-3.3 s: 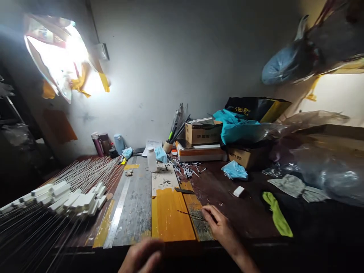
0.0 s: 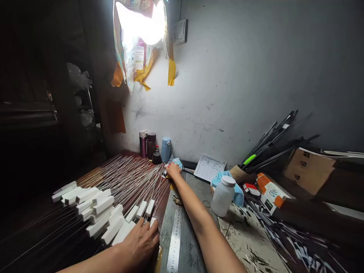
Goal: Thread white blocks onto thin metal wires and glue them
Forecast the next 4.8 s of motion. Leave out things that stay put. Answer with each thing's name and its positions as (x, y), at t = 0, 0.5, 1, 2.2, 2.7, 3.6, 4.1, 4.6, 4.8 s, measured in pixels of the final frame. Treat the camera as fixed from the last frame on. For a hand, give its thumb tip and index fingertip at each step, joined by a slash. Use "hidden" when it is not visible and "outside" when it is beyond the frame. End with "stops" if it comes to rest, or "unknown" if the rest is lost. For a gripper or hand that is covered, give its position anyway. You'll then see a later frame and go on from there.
yellow glue tube: (168, 177) (168, 177) (170, 175) outside hidden hidden hidden hidden hidden
black glue tube with red cap: (166, 173) (167, 168) (168, 164) (192, 266) stops
left hand: (155, 250)/(158, 234) (157, 252)/(157, 235) (155, 250)/(158, 234) (143, 259)/(152, 254) unknown
right hand: (168, 167)/(171, 165) (165, 167)/(168, 166) (167, 159)/(170, 159) (196, 248)/(195, 247) unknown

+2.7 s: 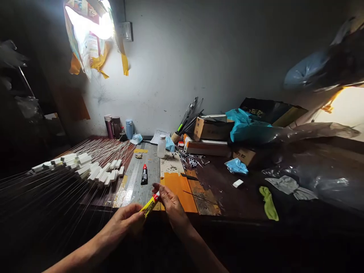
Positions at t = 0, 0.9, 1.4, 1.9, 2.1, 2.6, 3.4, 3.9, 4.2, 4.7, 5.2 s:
yellow glue tube: (150, 206) (177, 209) (181, 202) (180, 200) (180, 198) (180, 198) (178, 195) (184, 190) (185, 193) stops
small white tube cap: (159, 193) (194, 216) (198, 208) (197, 205) (198, 203) (198, 203) (201, 190) (201, 187) stops
left hand: (147, 212)/(146, 219) (177, 198)/(168, 204) (182, 192)/(173, 199) (180, 191)/(172, 197) (179, 191)/(171, 197) (180, 189)/(171, 195) (179, 187)/(171, 193) (185, 187)/(181, 189) (184, 187)/(180, 189) (190, 189)/(186, 191) (186, 187)/(185, 187)
right hand: (160, 188)/(152, 188) (196, 216)/(194, 214) (199, 212)/(198, 207) (200, 209)/(198, 207) (202, 209)/(197, 205) (199, 204)/(199, 205) (204, 191)/(200, 188) (188, 191)/(183, 188) (189, 191)/(186, 191) (193, 188)/(191, 188) (192, 188)/(189, 185)

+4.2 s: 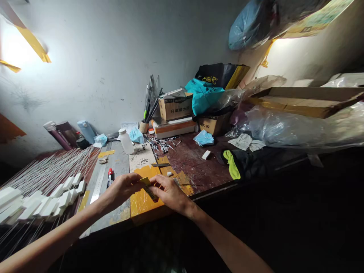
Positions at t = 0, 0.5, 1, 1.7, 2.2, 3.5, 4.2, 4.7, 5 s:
left hand: (144, 184)/(143, 187) (148, 185)/(147, 188) (146, 183)/(147, 184) (144, 181)/(145, 180) (146, 184)/(147, 184) (141, 183)/(142, 180) (143, 185)/(146, 186) (142, 186)/(144, 190) (141, 183)/(142, 187)
right hand: (149, 187)/(147, 188) (152, 182)/(150, 183) (151, 183)/(148, 181) (149, 179)/(148, 181) (151, 181)/(148, 184) (151, 183)/(148, 181) (148, 184)/(146, 185) (151, 186)/(148, 191) (146, 184)/(147, 185)

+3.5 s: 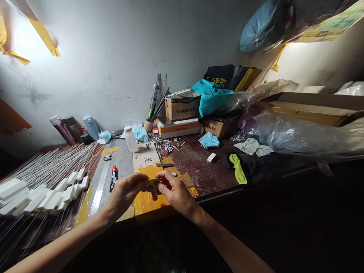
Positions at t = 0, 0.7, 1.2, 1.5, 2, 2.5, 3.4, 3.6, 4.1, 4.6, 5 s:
yellow glue tube: (154, 187) (153, 190) (150, 191) (149, 187) (151, 190) (155, 187) (162, 187) (162, 187) (163, 187) (163, 187) (160, 184)
left hand: (148, 183)/(148, 180) (150, 185)/(152, 185) (149, 186)/(150, 190) (148, 183)/(148, 186) (151, 186)/(151, 188) (156, 186)/(155, 187) (162, 186)/(161, 186) (164, 185)/(161, 186) (165, 188)/(162, 187) (168, 188)/(168, 185) (163, 185)/(162, 181)
right hand: (157, 183)/(155, 181) (154, 184)/(152, 185) (157, 186)/(154, 191) (153, 184)/(153, 184) (155, 185)/(155, 188) (158, 186)/(157, 190) (163, 185)/(163, 188) (162, 184)/(163, 188) (165, 184)/(165, 186) (168, 184)/(165, 182) (186, 186)/(183, 183)

